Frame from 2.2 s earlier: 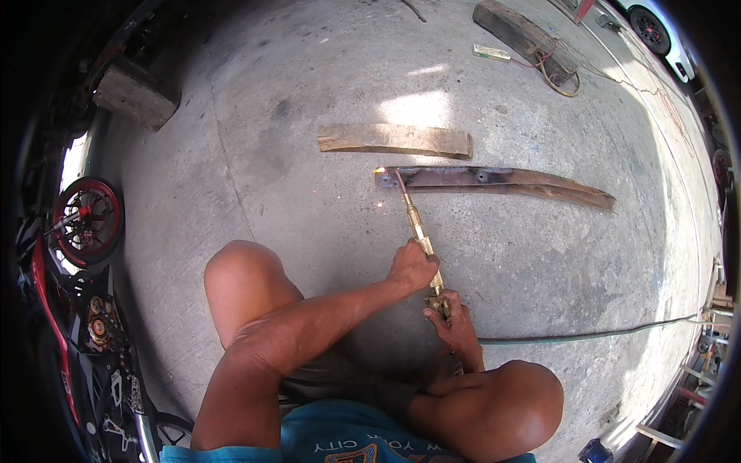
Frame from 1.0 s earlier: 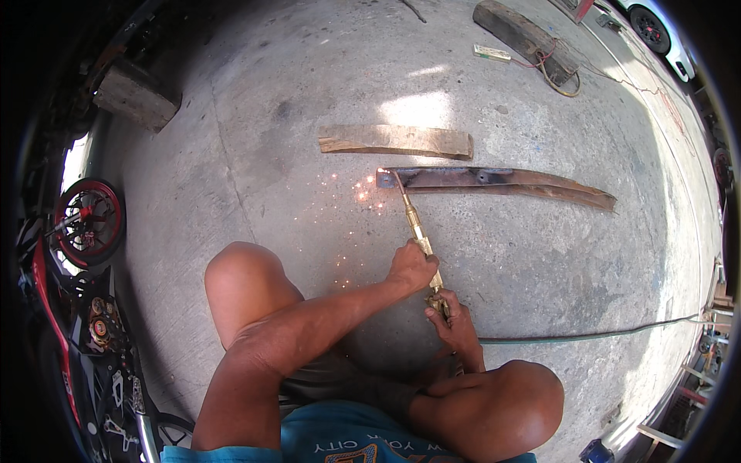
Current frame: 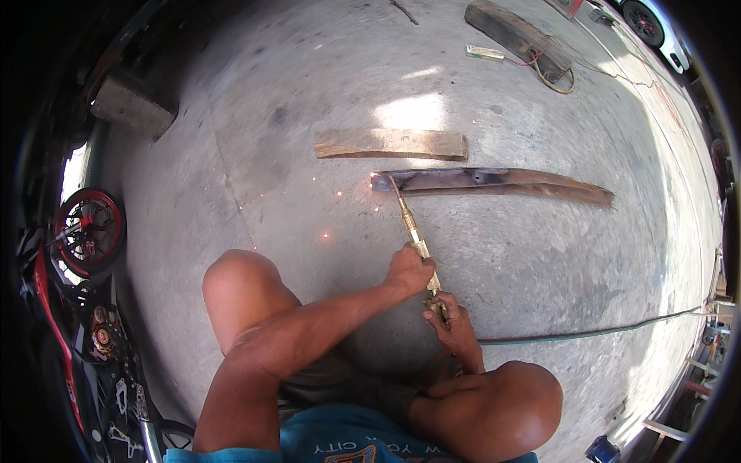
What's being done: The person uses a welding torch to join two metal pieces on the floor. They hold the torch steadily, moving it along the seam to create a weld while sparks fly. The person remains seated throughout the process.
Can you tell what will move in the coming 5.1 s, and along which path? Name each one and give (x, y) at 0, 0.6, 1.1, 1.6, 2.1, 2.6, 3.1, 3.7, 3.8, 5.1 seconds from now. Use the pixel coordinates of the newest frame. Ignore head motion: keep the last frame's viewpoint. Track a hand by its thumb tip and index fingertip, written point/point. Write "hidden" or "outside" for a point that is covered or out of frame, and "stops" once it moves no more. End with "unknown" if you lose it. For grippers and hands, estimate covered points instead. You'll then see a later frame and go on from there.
brass gas welding torch with hose: (418, 241) (420, 255) (434, 266) (441, 261) (600, 212) (661, 203) (681, 197) (653, 202) (655, 209) (615, 180)
small dark lighter: hidden hidden hidden (363, 221) hidden hidden hidden (587, 285) (626, 268) (636, 225)
left hand: (430, 262)/(416, 258) (427, 257)/(415, 256) (454, 297)/(424, 274) (529, 225)/(415, 123) (525, 403)/(565, 345) (562, 396)/(567, 385) (568, 344)/(568, 339) (588, 277)/(607, 257) (624, 260)/(634, 241) (634, 228)/(622, 219)
right hand: (426, 314)/(436, 299) (424, 316)/(429, 298) (427, 314)/(432, 298) (435, 305)/(441, 289) (576, 270)/(596, 236) (659, 253)/(667, 228) (701, 237)/(688, 236) (657, 232)/(642, 229) (656, 240)/(642, 235) (635, 259)/(639, 258)

